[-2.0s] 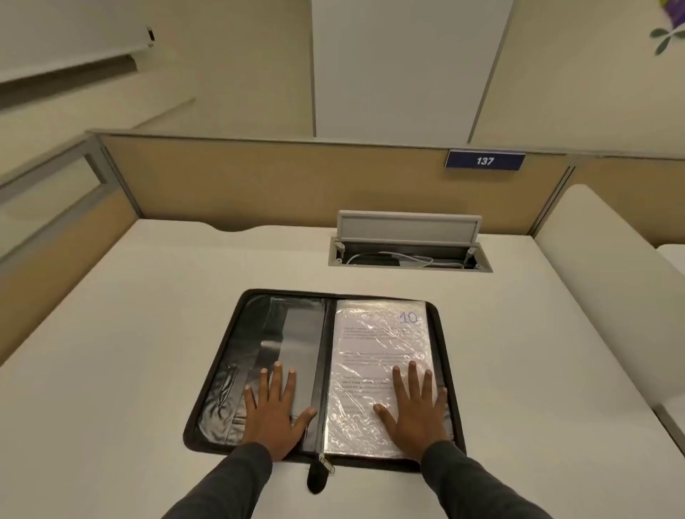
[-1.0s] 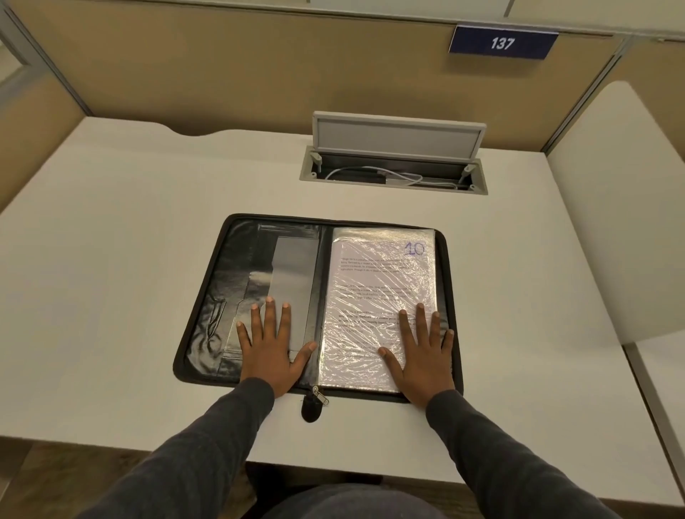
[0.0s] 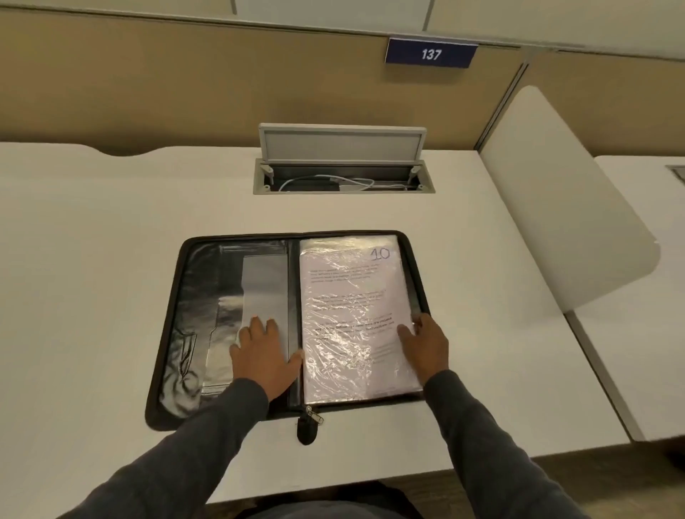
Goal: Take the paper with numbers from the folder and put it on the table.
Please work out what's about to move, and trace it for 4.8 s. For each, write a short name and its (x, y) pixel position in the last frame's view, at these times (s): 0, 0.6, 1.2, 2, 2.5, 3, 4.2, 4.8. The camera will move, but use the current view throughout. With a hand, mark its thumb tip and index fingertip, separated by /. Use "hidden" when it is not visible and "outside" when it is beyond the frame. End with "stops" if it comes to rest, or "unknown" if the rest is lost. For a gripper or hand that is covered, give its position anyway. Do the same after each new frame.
paper numbered 10: (356, 323) (352, 314) (354, 317) (357, 306) (365, 318) (363, 319) (365, 315) (395, 322)
clear plastic sleeve: (356, 319) (348, 310) (349, 314) (353, 308) (363, 316) (360, 317) (363, 313) (394, 320)
left hand: (304, 347)/(273, 320) (350, 304)/(351, 309) (346, 315)/(353, 315) (379, 307)/(374, 311) (381, 264)/(377, 263) (364, 238)/(360, 239) (372, 237)/(367, 246) (398, 260)/(395, 265)
right hand: (402, 326)/(404, 322) (402, 312)/(399, 307) (438, 306)/(429, 311) (417, 280)/(419, 277) (397, 276)/(394, 274) (399, 279)/(395, 277) (401, 277)/(397, 275) (433, 288)/(429, 282)

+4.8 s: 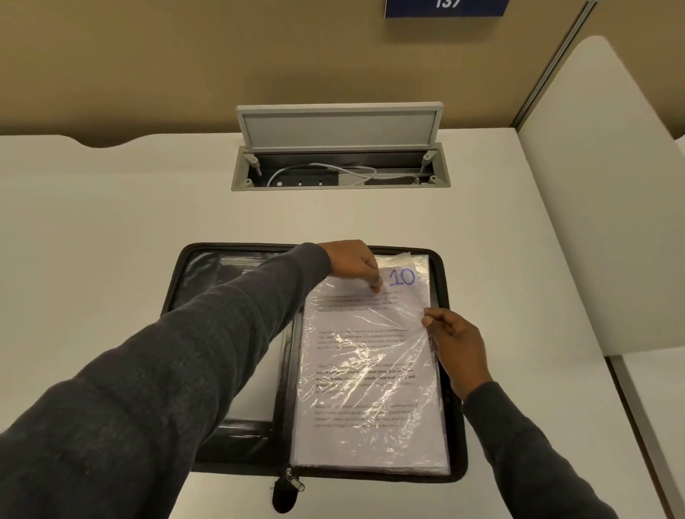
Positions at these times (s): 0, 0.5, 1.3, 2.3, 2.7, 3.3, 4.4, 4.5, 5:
paper numbered 10: (369, 364) (376, 326) (302, 157) (63, 334) (53, 364) stops
clear plastic sleeve: (369, 361) (381, 359) (372, 350) (372, 350) (372, 350) (372, 350) (350, 373) (311, 372) (206, 385)
left hand: (381, 285)/(378, 289) (390, 244)/(384, 250) (246, 150)/(276, 130) outside outside (115, 366)/(98, 348) (341, 356)/(329, 340) (309, 334)/(307, 333) (204, 359)/(197, 376)
right hand: (426, 319)/(421, 312) (435, 316)/(433, 308) (356, 218)/(415, 161) (86, 331)/(101, 321) (87, 372)/(90, 375) (171, 395)/(198, 368) (297, 440)/(348, 376) (260, 450)/(303, 374) (170, 494)/(175, 427)

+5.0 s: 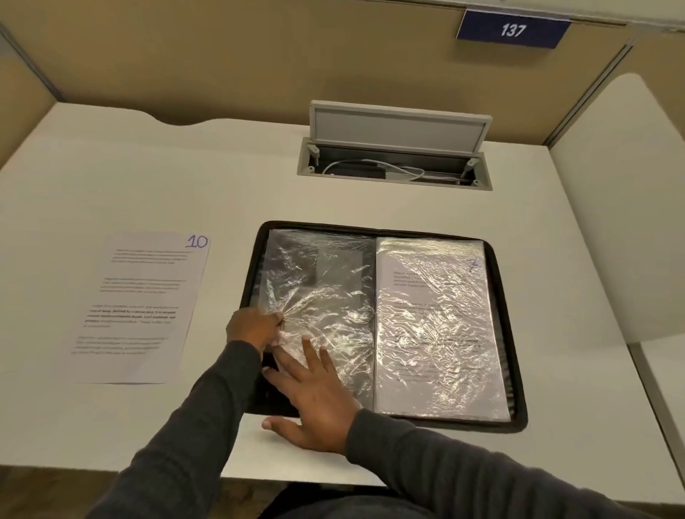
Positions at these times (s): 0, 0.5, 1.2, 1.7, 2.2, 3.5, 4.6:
paper numbered 7: (439, 334) (439, 334) (439, 334) (445, 331) (444, 331) (452, 333) (443, 304)
clear plastic sleeve: (319, 319) (326, 317) (417, 299) stops
left hand: (284, 313)/(276, 328) (268, 319)/(259, 313) (428, 364)/(403, 315) (447, 251)/(437, 218) (437, 240)/(437, 243) (469, 243)/(457, 266) (456, 210)/(455, 234)
right hand: (267, 418)/(266, 365) (388, 333)/(406, 305) (477, 293)/(487, 288) (488, 289)/(485, 279) (490, 288)/(490, 286) (492, 288)/(492, 287) (488, 282)/(488, 280)

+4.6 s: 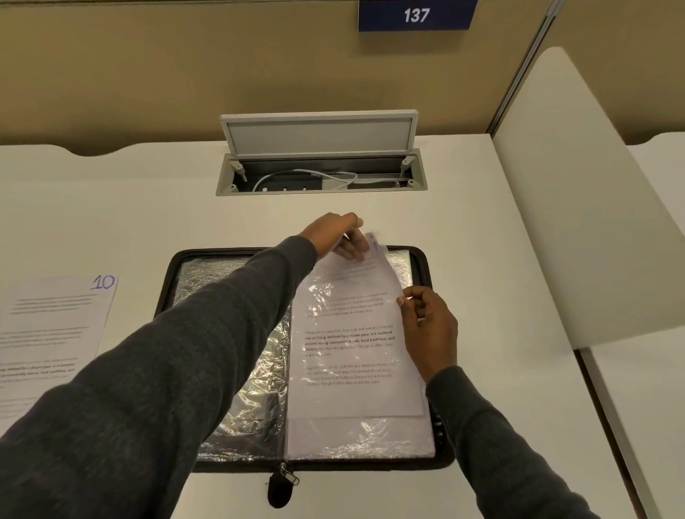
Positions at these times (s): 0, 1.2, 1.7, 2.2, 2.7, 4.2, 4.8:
paper numbered 7: (353, 330) (341, 265) (338, 244) (327, 183) (244, 154) (54, 355) (54, 358)
left hand: (359, 224)/(365, 249) (352, 184)/(349, 186) (340, 159)/(342, 163) (297, 99)/(302, 109) (197, 67)/(204, 79) outside outside
right hand: (403, 300)/(404, 297) (399, 296)/(400, 302) (399, 298)/(399, 304) (402, 309)/(399, 313) (331, 243)/(385, 191) (70, 350)/(84, 357) (78, 354)/(104, 364)

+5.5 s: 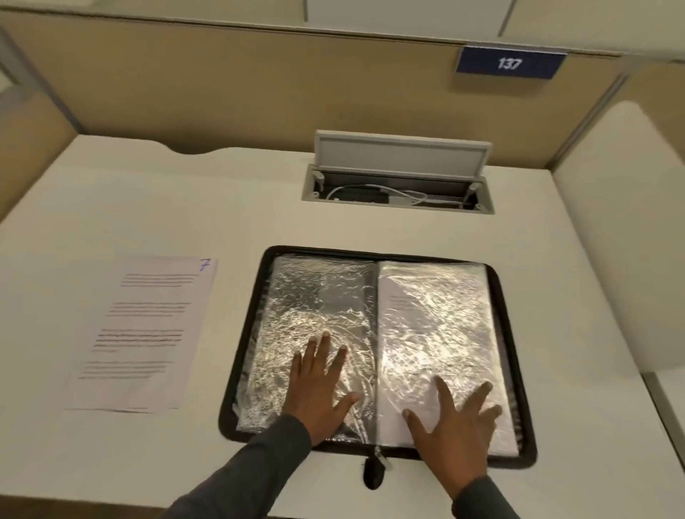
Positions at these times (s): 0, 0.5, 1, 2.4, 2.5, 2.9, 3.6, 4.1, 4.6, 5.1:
paper numbered 5: (441, 358) (441, 358) (441, 358) (442, 358) (442, 358) (442, 357) (442, 357) (445, 356) (439, 276) (421, 176)
clear plastic sleeve: (441, 353) (446, 353) (342, 344) (382, 339) stops
left hand: (357, 390)/(343, 345) (391, 364)/(368, 334) (326, 326)/(327, 328) (445, 270)/(439, 262) (446, 268)/(441, 265) (446, 266)/(445, 260) (446, 257)/(446, 264) (472, 262)/(448, 286) (446, 217)/(439, 222) (400, 142)/(390, 133)
right hand: (407, 407)/(442, 373) (393, 407)/(434, 358) (399, 380)/(398, 360) (497, 320)/(495, 317) (496, 317)/(497, 312) (497, 308)/(492, 301) (489, 304)/(485, 302) (489, 304)/(486, 302) (485, 315)/(481, 313) (459, 317)/(460, 332)

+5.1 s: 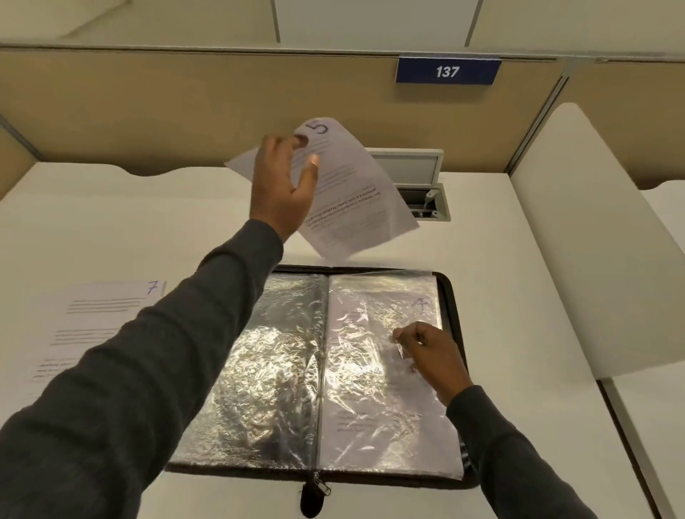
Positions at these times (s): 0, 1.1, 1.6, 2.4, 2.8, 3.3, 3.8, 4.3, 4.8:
paper numbered 5: (337, 190) (14, 334) (97, 367) (85, 361) stops
clear plastic sleeve: (385, 369) (266, 362) (259, 362) (260, 355) stops
left hand: (311, 158)/(305, 149) (19, 223)/(3, 243) (137, 302)/(118, 306) (231, 319)/(225, 302) (320, 359)/(315, 325) (363, 366)/(355, 327) (376, 284)/(376, 257) (383, 275)/(384, 277) (391, 283)/(390, 280)
right hand: (397, 331)/(400, 346) (199, 385)/(208, 350) (211, 389)/(222, 355) (317, 369)/(350, 335) (373, 390)/(410, 361) (401, 359)/(427, 332) (428, 325)/(418, 319) (429, 316)/(425, 317) (429, 316)/(424, 317)

